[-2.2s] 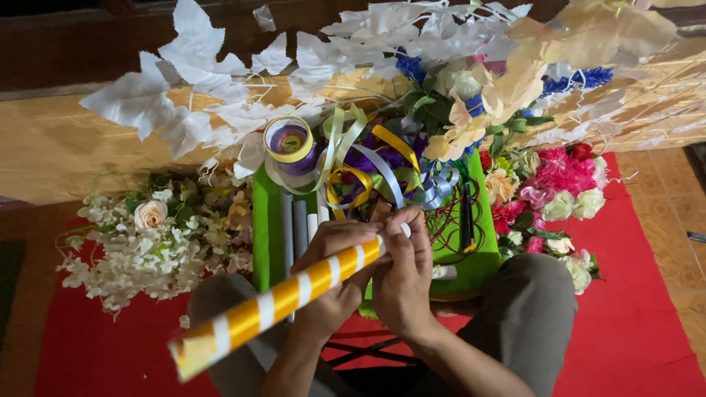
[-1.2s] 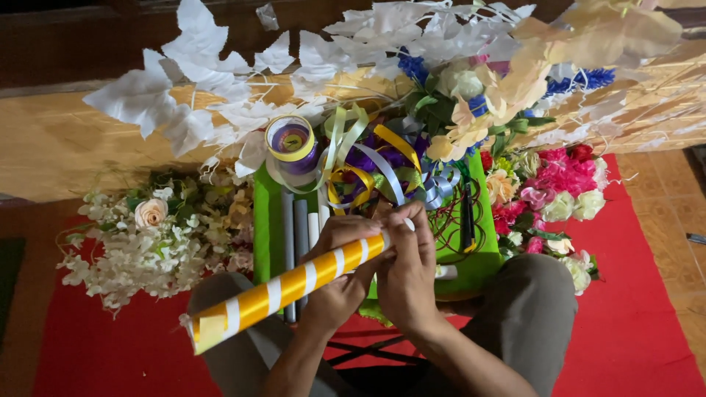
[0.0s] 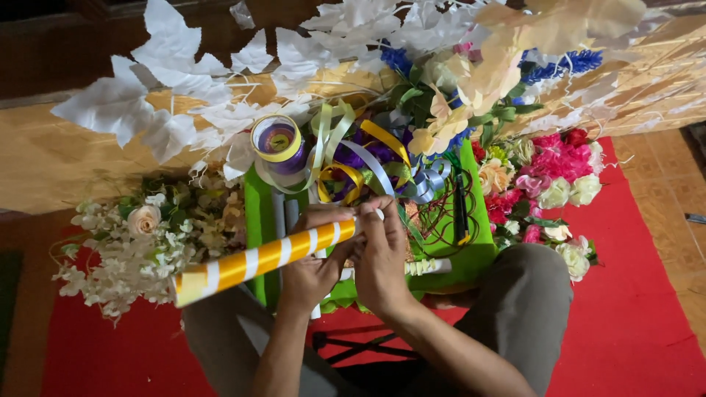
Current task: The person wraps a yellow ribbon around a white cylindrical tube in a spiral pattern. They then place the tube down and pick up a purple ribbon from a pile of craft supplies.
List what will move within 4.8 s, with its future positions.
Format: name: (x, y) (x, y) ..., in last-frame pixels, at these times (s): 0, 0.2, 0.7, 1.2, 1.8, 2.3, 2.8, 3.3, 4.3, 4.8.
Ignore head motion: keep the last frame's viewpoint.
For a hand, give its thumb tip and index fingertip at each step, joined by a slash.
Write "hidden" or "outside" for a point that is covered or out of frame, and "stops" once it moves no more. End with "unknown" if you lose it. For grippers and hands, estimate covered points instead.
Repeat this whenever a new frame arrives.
white tube wrapped in yellow ribbon: (284, 251) (282, 250) (262, 243) (277, 264) (282, 230) (254, 221) (252, 223) (258, 224) (287, 223) (209, 225)
sheer green ribbon: (410, 226) (410, 226) (410, 226) (410, 226) (410, 226) (410, 226) (410, 226) (410, 226) (323, 186) (307, 192)
left hand: (360, 233)/(349, 217) (361, 232)/(352, 219) (353, 233)/(334, 217) (352, 239)/(342, 227) (349, 227)/(343, 213) (216, 228)/(240, 174) (215, 199)/(246, 197) (236, 196)/(257, 199) (296, 198)/(296, 191) (211, 199)/(210, 204)
right hand: (369, 210)/(364, 208) (374, 203)/(362, 209) (357, 224)/(357, 207) (362, 213)/(360, 212) (358, 207)/(351, 208) (335, 219)/(324, 227) (368, 136)/(363, 137) (349, 134)/(352, 132) (314, 216)/(301, 196) (373, 197)/(364, 196)

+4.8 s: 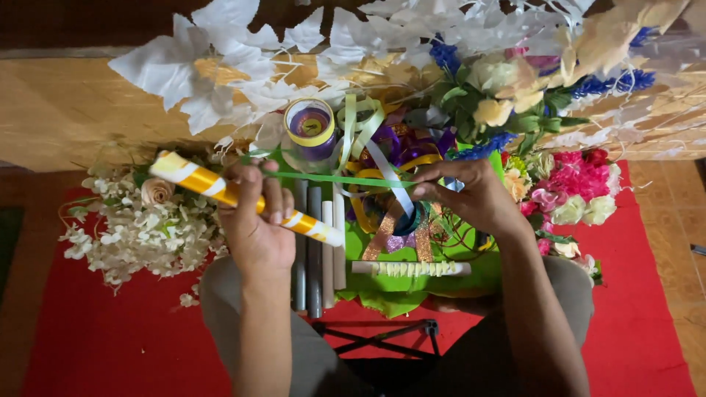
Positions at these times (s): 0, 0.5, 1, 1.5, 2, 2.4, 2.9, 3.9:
white tube wrapped in yellow ribbon: (252, 200) (173, 247) (335, 212) (265, 220) (202, 228) (201, 210) (290, 192) (271, 212)
sheer green ribbon: (336, 179) (327, 179) (365, 174) (337, 176) (316, 174) (335, 158) (379, 156) (361, 190)
left hand: (256, 174)/(254, 178) (187, 214)/(177, 218) (377, 199)/(368, 192) (321, 202)/(312, 195) (235, 200)/(228, 192) (219, 178)/(214, 174) (318, 171)/(307, 173) (269, 168)/(265, 157)
right hand: (416, 191)/(408, 189) (440, 153)/(428, 141) (386, 157)/(373, 151) (410, 143)/(399, 144) (425, 162)/(415, 150) (461, 146)/(460, 140) (469, 164)/(462, 157) (430, 212)/(421, 212)

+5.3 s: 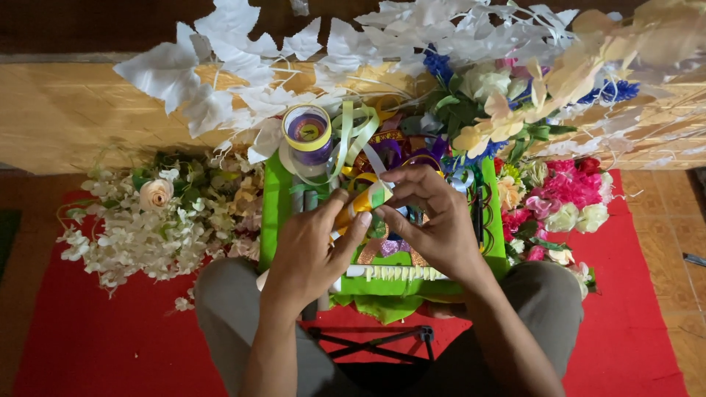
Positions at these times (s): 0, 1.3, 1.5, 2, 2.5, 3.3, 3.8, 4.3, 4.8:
white tube wrapped in yellow ribbon: (336, 223) (324, 238) (325, 239) (323, 236) (296, 210) (318, 198) (332, 199) (331, 201) (334, 212)
sheer green ribbon: (377, 201) (399, 204) (399, 205) (394, 204) (344, 199) (350, 227) stops
purple satin ribbon: (406, 152) (406, 152) (406, 152) (406, 152) (406, 152) (406, 152) (419, 151) (428, 149) (412, 135)
left hand: (374, 213)/(361, 213) (401, 229)/(369, 219) (397, 227)/(368, 218) (392, 223)/(369, 212) (318, 194)/(317, 192) (337, 181)/(334, 183) (352, 184)/(349, 189) (344, 179)/(355, 188) (361, 188)/(362, 193)
right hand: (382, 212)/(387, 175) (401, 215)/(396, 198) (399, 213)/(393, 198) (395, 215)/(387, 188) (379, 206)/(373, 199) (419, 158)/(405, 157) (430, 150)/(435, 148) (447, 133)/(435, 117) (417, 137)/(420, 131)

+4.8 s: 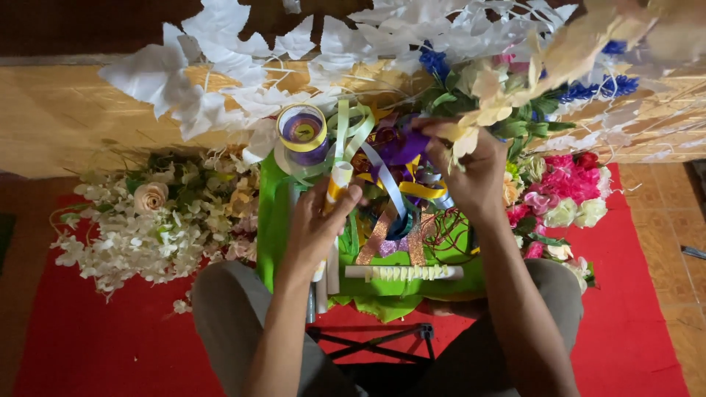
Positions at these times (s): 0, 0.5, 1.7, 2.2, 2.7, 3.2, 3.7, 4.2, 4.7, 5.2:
white tube wrapped in yellow ribbon: (330, 215) (327, 216) (320, 192) (323, 197) (315, 191) (313, 192) (306, 202) (286, 214) (241, 220) (256, 251)
purple satin ribbon: (405, 149) (372, 206) (404, 104) (425, 136) (391, 186) (397, 155) (407, 158) (357, 175) (330, 167) (354, 259)
left hand: (357, 190)/(358, 194) (365, 210)/(358, 202) (349, 182)/(343, 186) (353, 180)/(350, 179) (341, 175)/(337, 186) (340, 174)/(332, 187) (335, 176)/(330, 190) (319, 189)/(319, 169) (241, 180)/(253, 168) (298, 233)/(271, 242)
right hand: (414, 137)/(416, 131) (384, 171)/(387, 157) (441, 72)/(436, 68) (447, 92)/(440, 96) (383, 127)/(394, 125) (422, 59)/(418, 63) (441, 64)/(428, 53) (361, 187)/(367, 178) (413, 180)/(410, 173) (397, 250)/(379, 244)

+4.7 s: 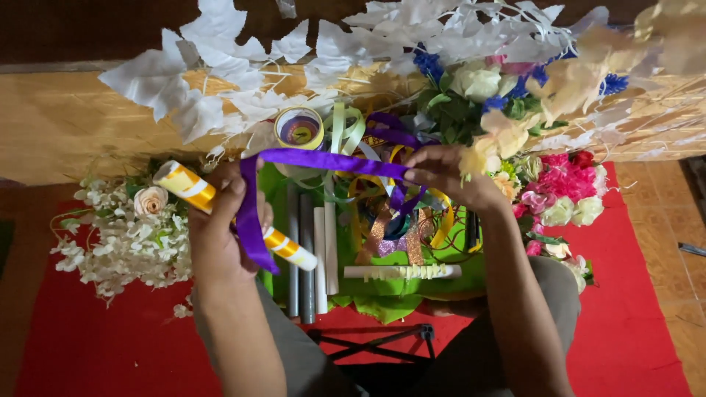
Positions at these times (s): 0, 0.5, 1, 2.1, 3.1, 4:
white tube wrapped in yellow ribbon: (239, 218) (255, 249) (327, 332) (315, 316) (328, 327) (338, 307)
purple satin ribbon: (325, 162) (348, 242) (362, 296) (371, 303) (378, 276) (386, 265)
left hand: (239, 179)/(251, 167) (296, 231)/(269, 240) (380, 321)/(377, 279) (366, 296)/(364, 308) (379, 291)/(377, 275) (382, 276)/(379, 267)
right hand: (409, 179)/(407, 172) (393, 246)/(375, 240) (383, 309)/(388, 280) (391, 298)/(381, 295) (386, 279)/(384, 273) (397, 255)/(395, 263)

